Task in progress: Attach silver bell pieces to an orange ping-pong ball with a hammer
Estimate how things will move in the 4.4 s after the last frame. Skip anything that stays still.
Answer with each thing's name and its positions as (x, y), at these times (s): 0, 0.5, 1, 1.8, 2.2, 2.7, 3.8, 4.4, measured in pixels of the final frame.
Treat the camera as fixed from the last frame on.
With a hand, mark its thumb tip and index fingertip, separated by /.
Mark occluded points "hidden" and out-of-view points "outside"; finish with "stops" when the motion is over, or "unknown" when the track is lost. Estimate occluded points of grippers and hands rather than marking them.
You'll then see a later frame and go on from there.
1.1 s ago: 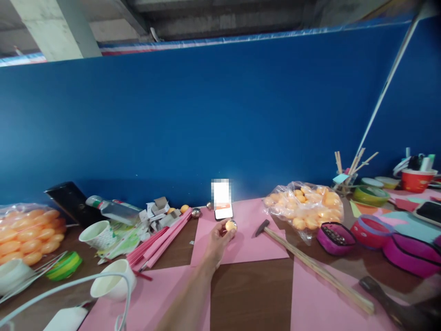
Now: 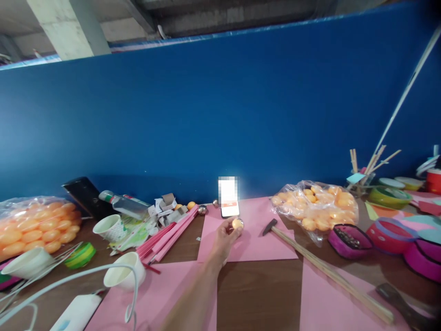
left hand: (241, 227)/(238, 217) (241, 227)/(239, 217) (235, 223)/(235, 214) (225, 219)/(227, 213) (228, 220)/(227, 212) (230, 222)/(227, 211) (236, 224)/(233, 215) (241, 227)/(239, 218)

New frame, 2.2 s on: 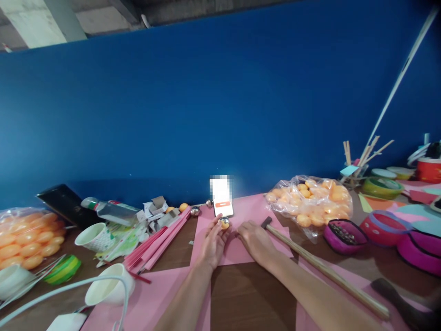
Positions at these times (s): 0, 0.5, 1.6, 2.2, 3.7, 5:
orange ping-pong ball with silver bell cap: (225, 223) (225, 223) (229, 223) (233, 227) stops
left hand: (221, 222)/(220, 213) (222, 224)/(220, 212) (229, 226)/(227, 216) (234, 229)/(232, 219) stops
right hand: (240, 232)/(240, 238) (244, 234)/(239, 238) (244, 229)/(239, 226) (244, 226)/(239, 223) (244, 227)/(238, 225) (240, 228)/(238, 230)

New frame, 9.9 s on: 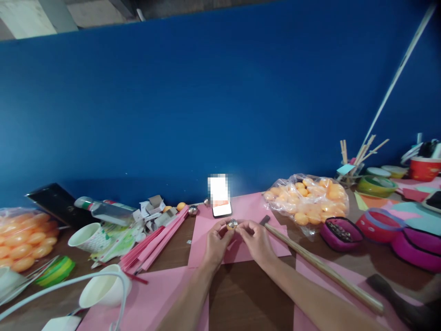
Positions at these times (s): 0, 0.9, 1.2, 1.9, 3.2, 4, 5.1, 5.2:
right hand: (240, 227)/(238, 231) (240, 227)/(239, 230) (240, 227)/(239, 229) (240, 225)/(236, 222) (238, 227)/(235, 220) (237, 229)/(236, 222) (238, 227)/(235, 217) (237, 228)/(235, 217)

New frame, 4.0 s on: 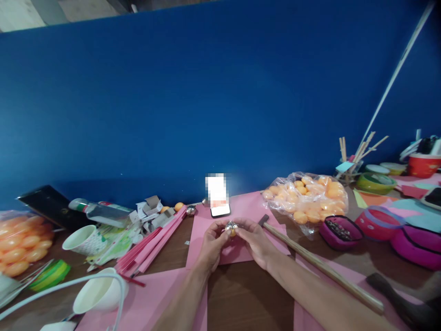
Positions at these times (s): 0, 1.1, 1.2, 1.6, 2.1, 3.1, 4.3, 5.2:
right hand: (236, 229)/(235, 222) (236, 228)/(234, 218) (236, 229)/(233, 217) (237, 229)/(234, 218) (238, 225)/(235, 218) (234, 233)/(231, 218) (218, 273)/(205, 269) (268, 270)/(254, 254)

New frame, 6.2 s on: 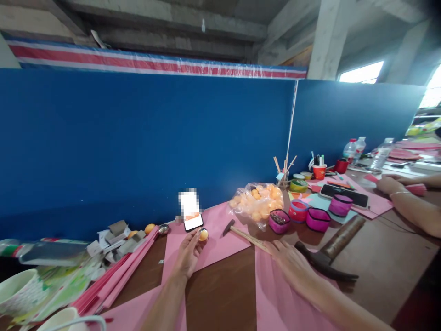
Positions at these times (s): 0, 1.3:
small hammer with long pale wooden handle: (260, 245) (230, 235)
right hand: (283, 254)/(264, 244) (246, 254)/(239, 241)

